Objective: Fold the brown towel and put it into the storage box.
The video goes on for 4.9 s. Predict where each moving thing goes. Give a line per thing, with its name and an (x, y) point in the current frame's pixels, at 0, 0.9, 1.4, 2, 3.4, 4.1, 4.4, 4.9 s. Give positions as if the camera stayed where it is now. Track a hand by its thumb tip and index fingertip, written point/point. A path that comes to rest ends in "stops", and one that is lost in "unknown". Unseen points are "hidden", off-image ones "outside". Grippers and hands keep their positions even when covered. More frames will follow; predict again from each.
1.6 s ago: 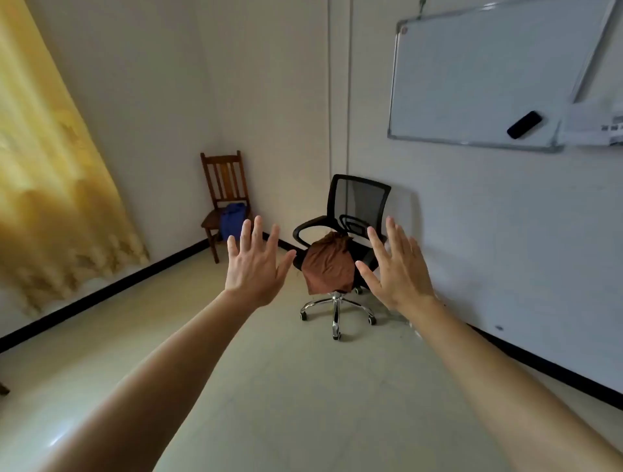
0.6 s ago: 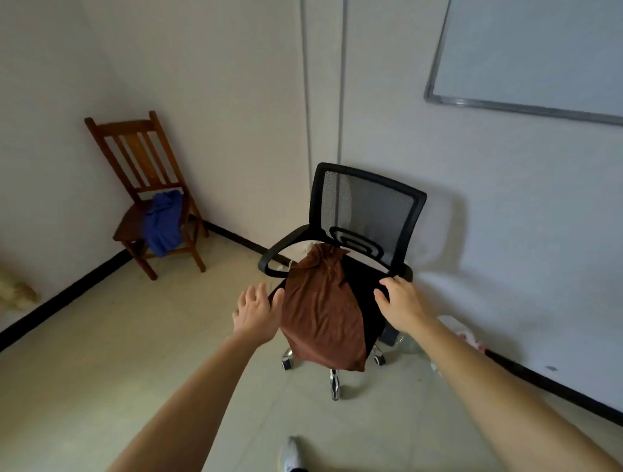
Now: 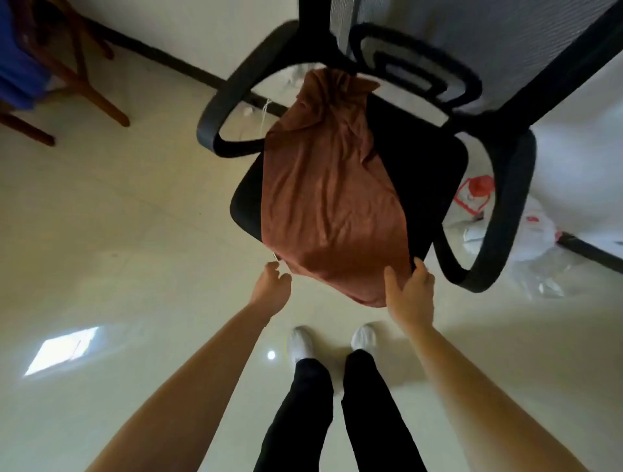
brown towel: (333, 195) (330, 197) (330, 218) (333, 190) (346, 96) outside hidden (306, 221)
left hand: (283, 278)/(278, 267) (280, 270)/(288, 278) (276, 261)/(291, 275) (278, 211)/(266, 217) unknown
right hand: (388, 270)/(410, 263) (392, 280)/(400, 276) (386, 278)/(395, 277) (449, 198)/(469, 172) unknown

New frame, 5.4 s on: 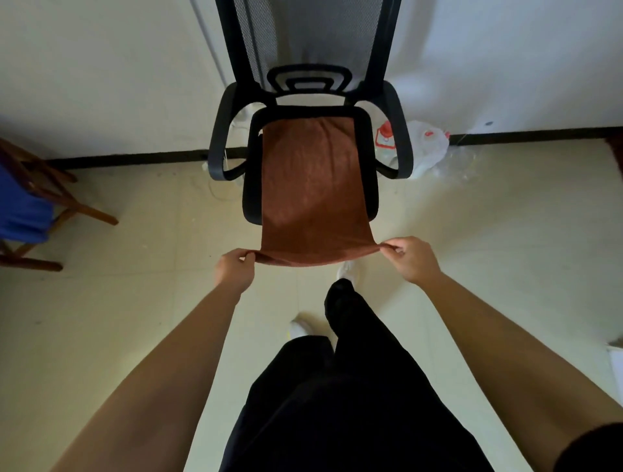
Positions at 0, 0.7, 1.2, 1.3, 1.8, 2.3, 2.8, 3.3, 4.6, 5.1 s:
brown towel: (313, 193) (320, 146) (315, 162) (314, 163) (313, 164) (311, 160) (311, 162) (314, 167) (318, 157) (312, 160)
left hand: (248, 253)/(253, 253) (259, 137)/(263, 136) (264, 120)/(265, 129) (260, 116)/(262, 127) (269, 121)/(262, 128) (262, 125)/(255, 139) (269, 192)/(267, 205) (284, 210)/(286, 221) (271, 180)/(273, 177) (262, 169)/(258, 178)
right hand: (382, 248)/(380, 248) (365, 121)/(363, 124) (356, 118)/(356, 124) (357, 118)/(358, 124) (354, 121)/(358, 128) (345, 121)/(359, 128) (354, 176)/(364, 189) (365, 170)/(378, 180) (351, 120)/(351, 119) (331, 120)/(336, 116)

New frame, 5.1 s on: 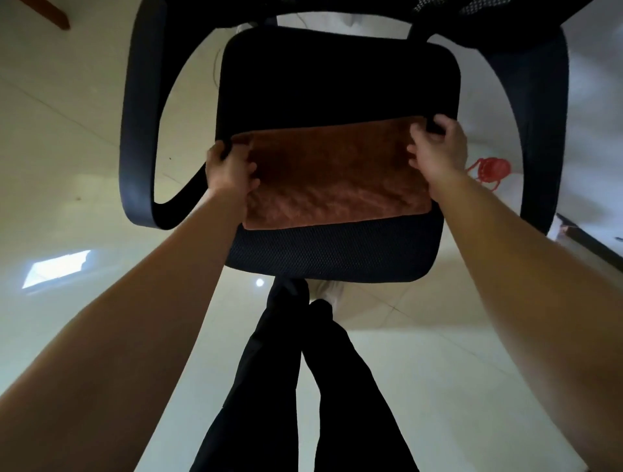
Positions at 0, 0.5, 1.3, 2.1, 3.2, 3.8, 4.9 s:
brown towel: (334, 173) (333, 171) (333, 203) (345, 208) (291, 208) (290, 208) hidden
left hand: (237, 141)/(232, 142) (261, 212)/(252, 222) (334, 244)/(324, 165) (315, 218)/(279, 177) (265, 222)/(250, 234) (261, 213)/(258, 217) unknown
right hand: (416, 126)/(432, 119) (414, 188)/(411, 204) (406, 195)/(410, 200) (420, 209)/(423, 217) (337, 216)/(342, 208) (329, 201)/(324, 213) unknown

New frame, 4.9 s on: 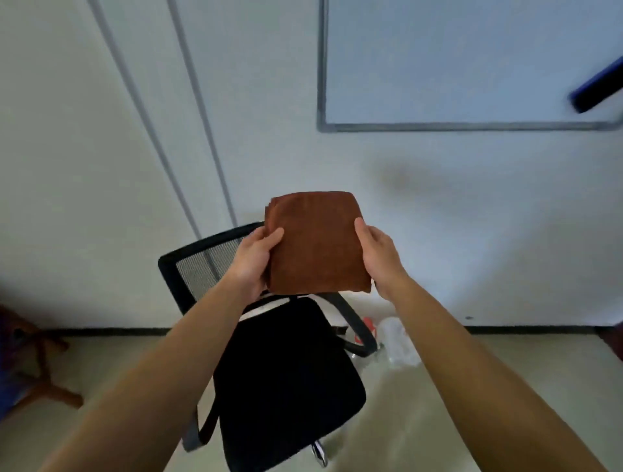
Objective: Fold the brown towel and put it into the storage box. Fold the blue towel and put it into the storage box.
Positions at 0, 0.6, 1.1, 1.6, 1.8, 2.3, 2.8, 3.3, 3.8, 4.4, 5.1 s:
brown towel: (316, 243) outside hidden hidden hidden hidden hidden outside outside hidden hidden
left hand: (285, 231)/(291, 230) outside unknown
right hand: (358, 216)/(345, 233) outside unknown

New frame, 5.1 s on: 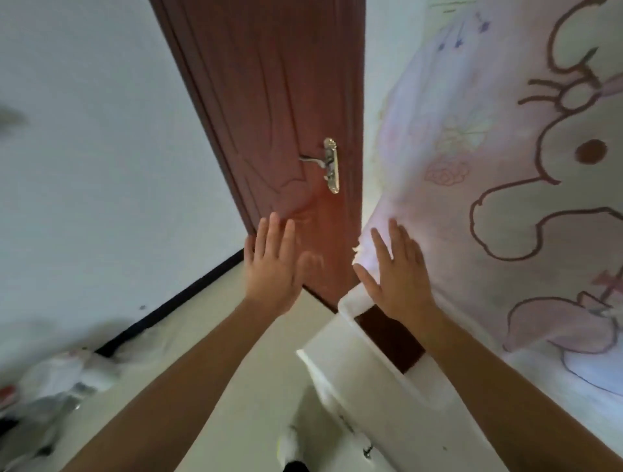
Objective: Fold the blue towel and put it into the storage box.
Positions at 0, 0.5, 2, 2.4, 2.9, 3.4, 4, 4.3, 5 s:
right hand: (358, 266)/(376, 234) outside unknown

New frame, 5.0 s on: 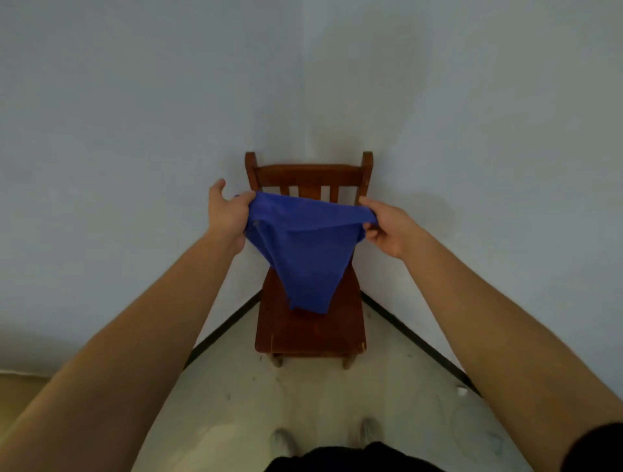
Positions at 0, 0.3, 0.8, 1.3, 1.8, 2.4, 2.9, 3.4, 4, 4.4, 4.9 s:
blue towel: (309, 245) (294, 219) (304, 232) (307, 231) (327, 261) (317, 230) (321, 280) (314, 355) (309, 316) (311, 319) (312, 322)
left hand: (253, 193)/(229, 184) (228, 129)/(223, 127) (220, 159)/(220, 159) (227, 184)/(214, 144) (215, 183)/(227, 197) (224, 129)/(236, 136) (234, 284)/(249, 288) (260, 408)/(265, 409) (257, 321)/(260, 319) (262, 295)/(263, 296) (267, 298)/(265, 288)
right hand: (362, 203)/(360, 204) (357, 138)/(369, 126) (369, 156)/(373, 151) (383, 175)/(393, 145) (454, 191)/(431, 201) (425, 153)/(412, 141) (408, 290)/(403, 271) (383, 402)/(376, 392) (353, 306)/(353, 303) (338, 284)/(340, 283) (338, 289)/(338, 279)

